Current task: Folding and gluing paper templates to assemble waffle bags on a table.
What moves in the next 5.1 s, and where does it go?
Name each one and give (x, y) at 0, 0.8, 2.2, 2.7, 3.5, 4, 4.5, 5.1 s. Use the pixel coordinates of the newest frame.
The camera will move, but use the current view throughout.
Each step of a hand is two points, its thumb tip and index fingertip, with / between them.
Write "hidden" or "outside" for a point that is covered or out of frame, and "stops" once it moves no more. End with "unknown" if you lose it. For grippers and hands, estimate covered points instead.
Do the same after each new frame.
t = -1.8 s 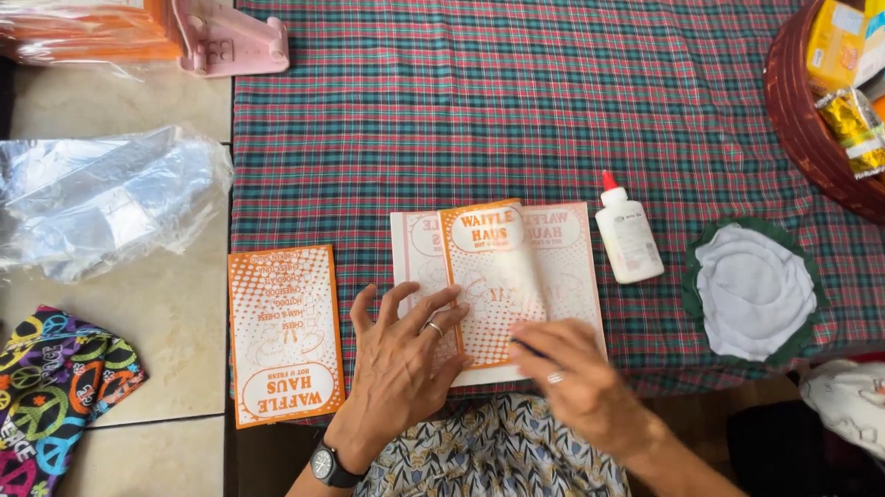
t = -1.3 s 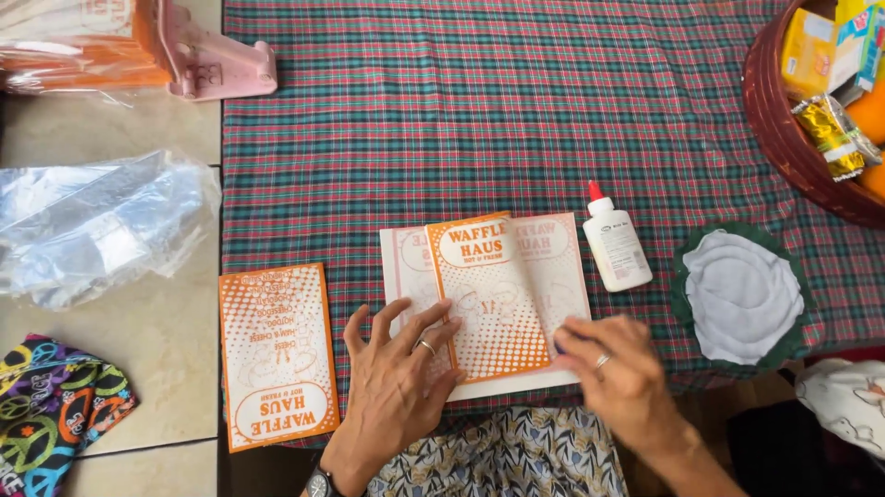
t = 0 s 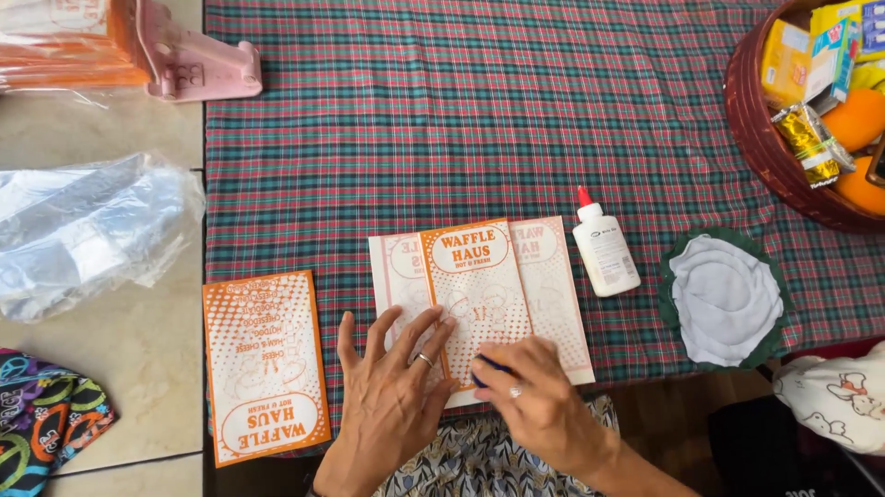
blue round cap: (489, 370) (514, 264) (553, 369) (666, 325) stops
folded orange waffle bag: (480, 302) (486, 320) (481, 313) (482, 387) (282, 339) (289, 335) stops
printed paper template sheet: (549, 290) (549, 290) (549, 290) (549, 290) (549, 290) (481, 303) stops
left hand: (450, 380)/(452, 321) (459, 391)/(460, 341) (457, 398)/(461, 368) (483, 433)/(480, 432) (248, 317)/(241, 306) (426, 402)/(397, 345) (426, 403)/(393, 342) (426, 403)/(384, 331)
right hand: (474, 391)/(473, 363) (496, 272)/(502, 255) (537, 389)/(536, 370) (656, 332)/(656, 312) (555, 369)/(562, 336) (567, 379)/(579, 345) (495, 291)/(508, 213) (511, 293)/(533, 203)

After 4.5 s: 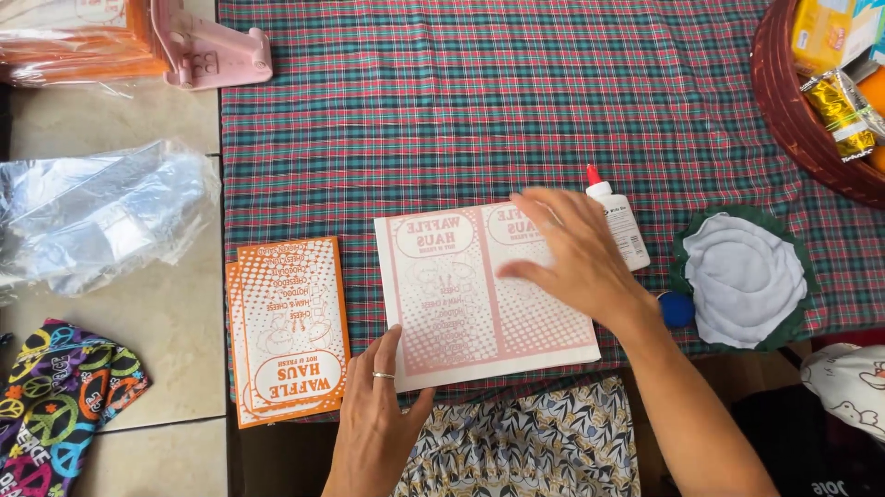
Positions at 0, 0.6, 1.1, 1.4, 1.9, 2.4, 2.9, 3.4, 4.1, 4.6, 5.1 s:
left hand: (431, 386)/(397, 326) (431, 386)/(388, 316) (425, 382)/(404, 330) (433, 392)/(413, 360) (422, 387)/(412, 360) (423, 386)/(409, 362) (423, 381)/(411, 360) (417, 379)/(410, 359) (409, 383)/(407, 364) (415, 390)/(408, 374) (417, 387)/(406, 374)
right hand: (499, 276)/(513, 198) (515, 279)/(539, 187) (576, 370)/(585, 344) (577, 369)/(587, 340) (577, 370)/(585, 339) (578, 370)/(585, 337) (577, 377)/(586, 343) (495, 374)/(499, 358) (492, 369)/(496, 363) stops

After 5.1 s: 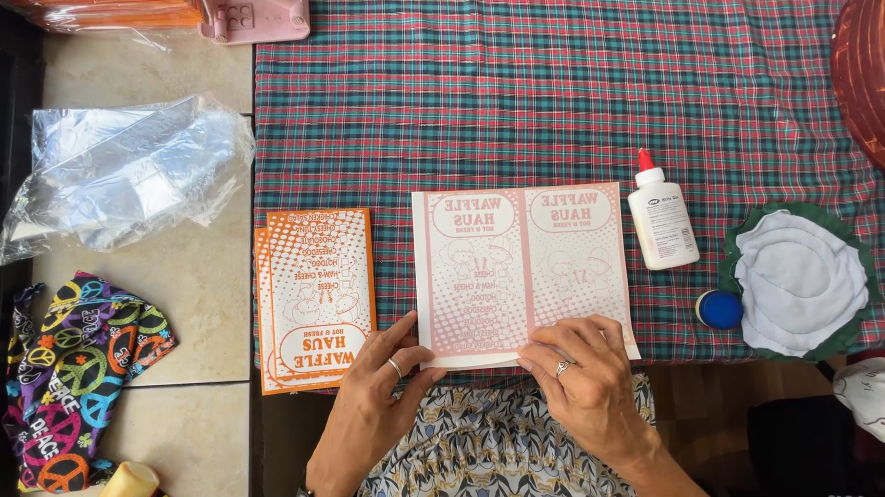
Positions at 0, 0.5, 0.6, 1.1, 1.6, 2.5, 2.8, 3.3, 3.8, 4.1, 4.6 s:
left hand: (439, 371)/(428, 357) (441, 372)/(430, 356) (441, 371)/(430, 355) (440, 372)/(432, 355) (430, 359)/(425, 348) (435, 369)/(426, 357) (432, 362)/(426, 352) (433, 366)/(427, 356) (432, 348)/(425, 346) stops
right hand: (517, 355)/(523, 354) (518, 358)/(523, 354) (517, 357)/(522, 354) (516, 360)/(522, 353) (512, 367)/(522, 355) (514, 356)/(520, 352) (516, 357)/(521, 353) (516, 353)/(521, 353) (516, 344)/(527, 344) (516, 343)/(526, 338) (516, 340)/(527, 336)

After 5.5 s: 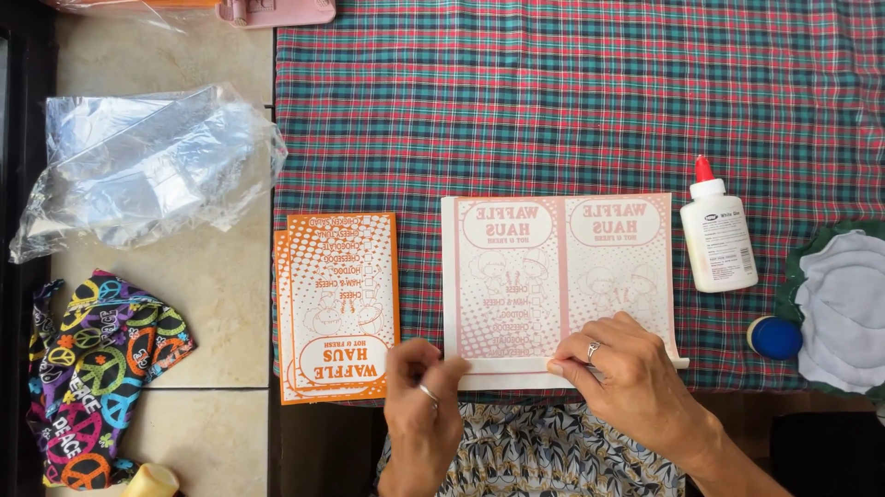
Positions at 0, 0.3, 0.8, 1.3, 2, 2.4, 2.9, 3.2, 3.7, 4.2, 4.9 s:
blue round cap: (774, 338) (774, 338) (774, 338) (774, 338) (774, 338) (774, 338) (774, 338) (774, 338) (774, 338) (762, 340) (623, 377)
left hand: (454, 366)/(465, 362) (485, 389)/(485, 365) (548, 426)/(527, 365) (542, 445)/(557, 366) (537, 451)/(586, 360) (535, 402)/(600, 363) (501, 381)/(602, 362) (502, 382)/(600, 360) (495, 376)/(596, 357) (494, 379)/(595, 355) (527, 395)/(592, 363)
right hand: (552, 361)/(561, 363) (549, 361)/(561, 363) (552, 362)/(567, 360) (595, 366)/(601, 355) (605, 367)/(624, 364) (629, 361)/(637, 355) (644, 365)/(660, 364) (646, 363)/(659, 359) (674, 358)/(681, 348) (748, 344)/(766, 323) (591, 400)/(604, 379)

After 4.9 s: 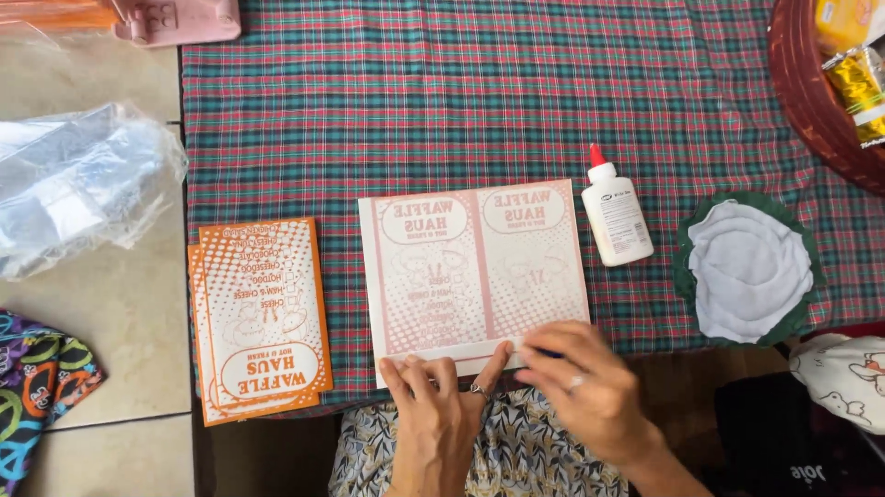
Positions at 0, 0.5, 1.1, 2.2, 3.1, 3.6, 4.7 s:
blue round cap: (545, 353) (558, 354) (539, 355) (434, 368) (430, 368) (376, 357) (320, 327)
left hand: (457, 382)/(511, 341) (447, 383)/(510, 342) (452, 386)/(508, 344) (467, 405)/(431, 373) (447, 388)/(421, 371) (376, 384)/(362, 366) (380, 382)/(373, 389)
right hand: (512, 376)/(520, 353) (534, 377)/(538, 353) (515, 376)/(518, 355) (447, 411)/(466, 364) (487, 379)/(480, 365) (488, 376)/(482, 363) (446, 383)/(472, 369)

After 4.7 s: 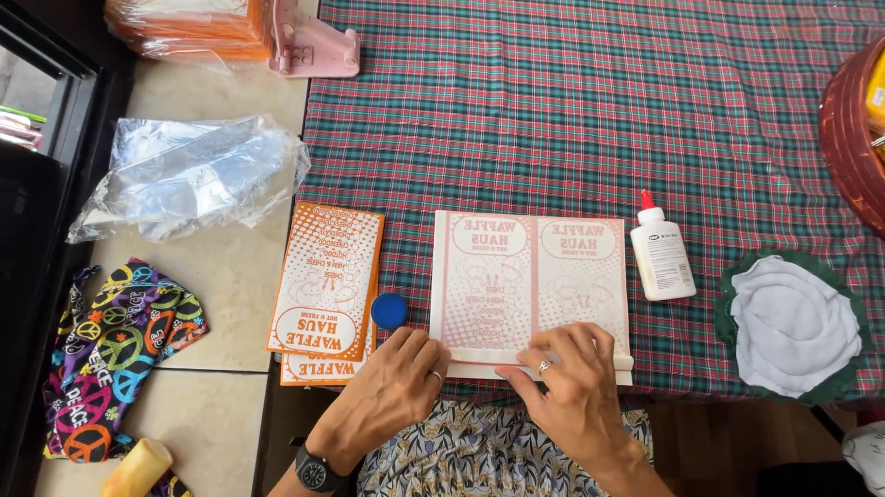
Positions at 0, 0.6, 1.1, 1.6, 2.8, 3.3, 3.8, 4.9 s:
printed paper template sheet: (532, 291) (502, 299) (502, 275) (515, 273) (513, 272) (511, 271) (512, 270) (525, 268)
left hand: (442, 357)/(433, 364) (440, 379)/(450, 364) (528, 372)/(529, 363) (554, 376)/(542, 370) (575, 351)/(559, 356) (574, 350)/(558, 356) (573, 349)/(564, 346) (513, 362)/(493, 351)
right hand: (494, 373)/(520, 363) (531, 368)/(529, 356) (580, 366)/(580, 355) (580, 370)/(586, 362) (594, 360)/(598, 360) (591, 357)/(599, 365) (589, 358)/(600, 365) (572, 400)/(568, 367)

